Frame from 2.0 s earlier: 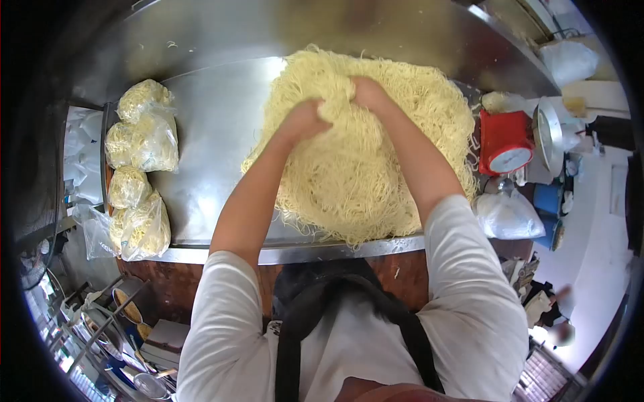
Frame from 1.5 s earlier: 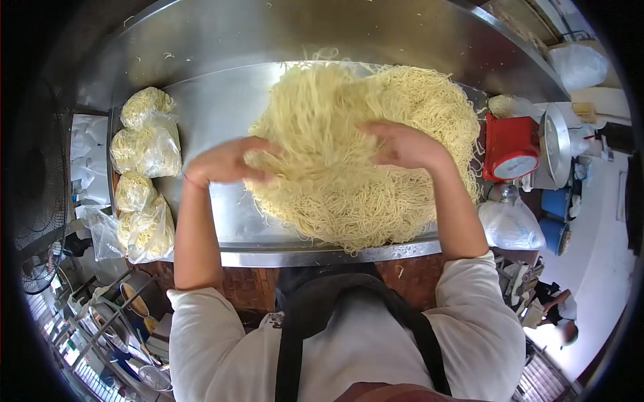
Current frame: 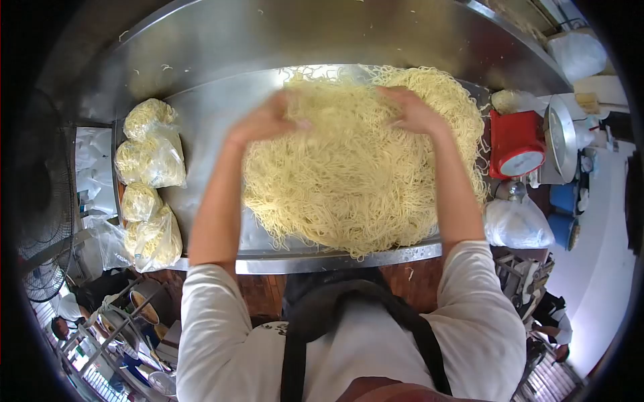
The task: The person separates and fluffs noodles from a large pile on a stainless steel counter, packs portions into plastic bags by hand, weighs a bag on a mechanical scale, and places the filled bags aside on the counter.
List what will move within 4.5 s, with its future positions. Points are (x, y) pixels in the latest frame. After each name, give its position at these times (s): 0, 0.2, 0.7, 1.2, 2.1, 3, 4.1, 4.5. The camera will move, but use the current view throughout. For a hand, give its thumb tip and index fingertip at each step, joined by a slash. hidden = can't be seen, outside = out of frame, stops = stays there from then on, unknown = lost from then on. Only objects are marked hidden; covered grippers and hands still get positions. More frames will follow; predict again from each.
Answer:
pile of yellow noodles: (362, 161) (363, 163) (367, 162) (365, 166) (357, 167) (365, 165) (405, 195) (378, 176)
left hand: (308, 128)/(304, 98) (320, 116)/(320, 89) (332, 160)/(331, 131) (325, 168)/(320, 145) (312, 189)/(304, 156) (297, 198)/(305, 177) (440, 82)/(423, 63) (324, 176)/(321, 148)
right hand: (385, 118)/(378, 90) (339, 107)/(336, 90) (341, 141)/(337, 117) (348, 153)/(341, 127) (369, 130)/(351, 93) (395, 196)/(371, 174) (379, 139)/(405, 94) (356, 165)/(364, 136)

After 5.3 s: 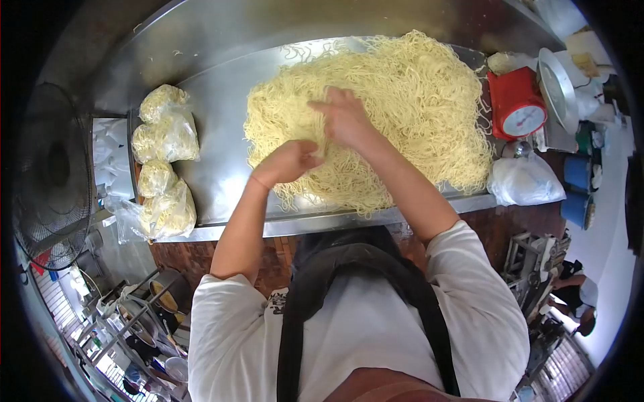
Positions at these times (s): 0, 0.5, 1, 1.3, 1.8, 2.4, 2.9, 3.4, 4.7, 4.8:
left hand: (320, 161)/(315, 153) (307, 145)/(296, 131) (306, 140)/(301, 124) (314, 138)/(311, 130) (317, 137)/(323, 133) (319, 132)/(322, 120) (290, 137)/(287, 116) (283, 124)/(279, 109) (327, 118)/(327, 117) (315, 122)/(310, 121)
right hand: (332, 119)/(316, 98) (358, 136)/(350, 112) (341, 138)/(331, 118) (336, 141)/(331, 128) (338, 141)/(333, 128) (341, 144)/(330, 124) (370, 132)/(366, 117) (363, 132)/(355, 113) (350, 132)/(348, 122) (360, 136)/(358, 124)

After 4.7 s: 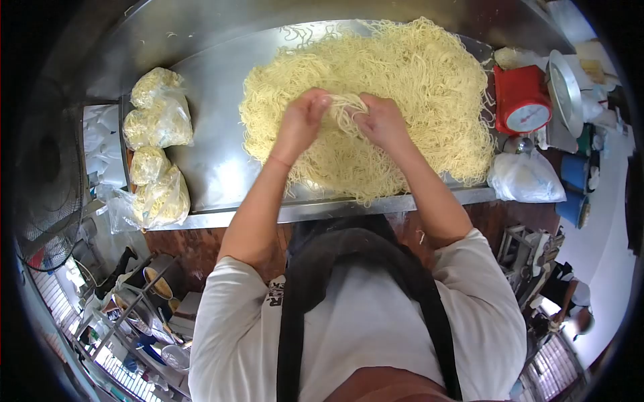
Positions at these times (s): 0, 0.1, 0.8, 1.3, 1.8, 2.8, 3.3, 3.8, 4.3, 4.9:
pile of yellow noodles: (367, 111) (368, 110) (369, 108) (372, 110) (370, 113) (360, 104) (365, 103) (363, 101) (370, 98) (373, 90)
left hand: (331, 104)/(330, 103) (318, 108)/(312, 106) (309, 115)/(308, 91) (318, 130)/(316, 120) (275, 119)/(270, 121) (295, 32)/(289, 12) (314, 74)/(297, 66) (295, 115)/(275, 100) (292, 49)/(274, 46) (302, 54)/(291, 14)
right hand: (354, 119)/(353, 108) (364, 123)/(362, 111) (362, 114)/(360, 87) (345, 122)/(352, 104) (378, 112)/(387, 106) (328, 42)/(350, 3) (331, 88)/(329, 78) (374, 128)/(377, 98) (367, 87)/(364, 56) (352, 90)/(372, 35)

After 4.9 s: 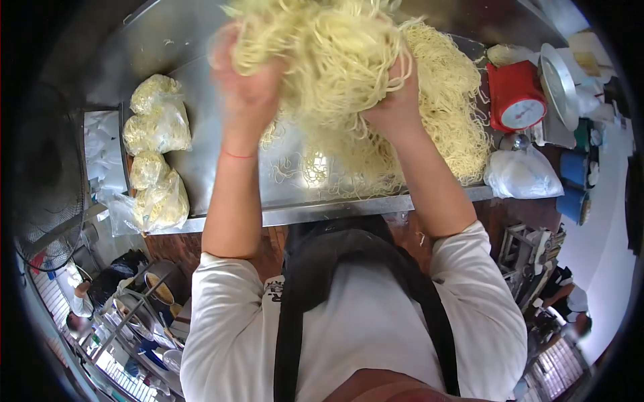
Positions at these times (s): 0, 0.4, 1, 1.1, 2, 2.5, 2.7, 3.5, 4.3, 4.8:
pile of yellow noodles: (357, 88) (357, 93) (356, 93) (357, 91) (360, 87) (372, 98) (376, 97) (370, 92) (370, 91) (359, 89)
clear plastic bag: hidden hidden hidden hidden hidden hidden hidden (547, 191) (561, 195) (572, 198)
left hand: (289, 57)/(275, 20) (334, 132)/(327, 112) (309, 140)/(305, 120) (338, 144)/(336, 126) (337, 124)/(335, 99) (349, 47)/(350, 24) (336, 68)/(323, 57) (346, 96)/(349, 79) (348, 92)/(340, 77) (462, 140)/(453, 102)
right hand: (338, 90)/(354, 36) (366, 151)/(374, 122) (370, 150)/(379, 122) (359, 141)/(362, 116) (376, 140)/(384, 124) (428, 156)/(431, 135) (468, 173)/(471, 156) (569, 194)/(569, 194) (586, 204)/(583, 201) (573, 160)/(567, 156)

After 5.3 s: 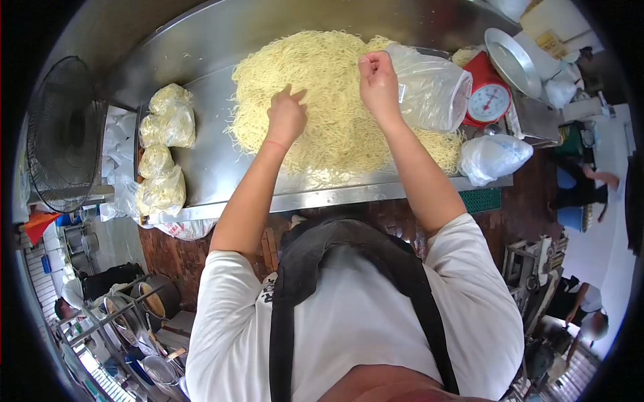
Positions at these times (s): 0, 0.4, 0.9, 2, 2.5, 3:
pile of yellow noodles: (332, 106) (332, 106) (332, 106) (289, 89) (313, 89) (296, 95)
clear plastic bag: (428, 90) (253, 105) (205, 157) (211, 60) (194, 65) (213, 132)
left hand: (305, 103)/(297, 87) (229, 107)/(261, 108) (197, 145)/(199, 136) (184, 61)/(179, 59) (189, 104)/(191, 97) (208, 154)/(206, 150)
right hand: (361, 57)/(368, 59) (247, 108)/(237, 108) (220, 156)/(212, 148) outside (204, 75)/(207, 63) (242, 142)/(231, 133)

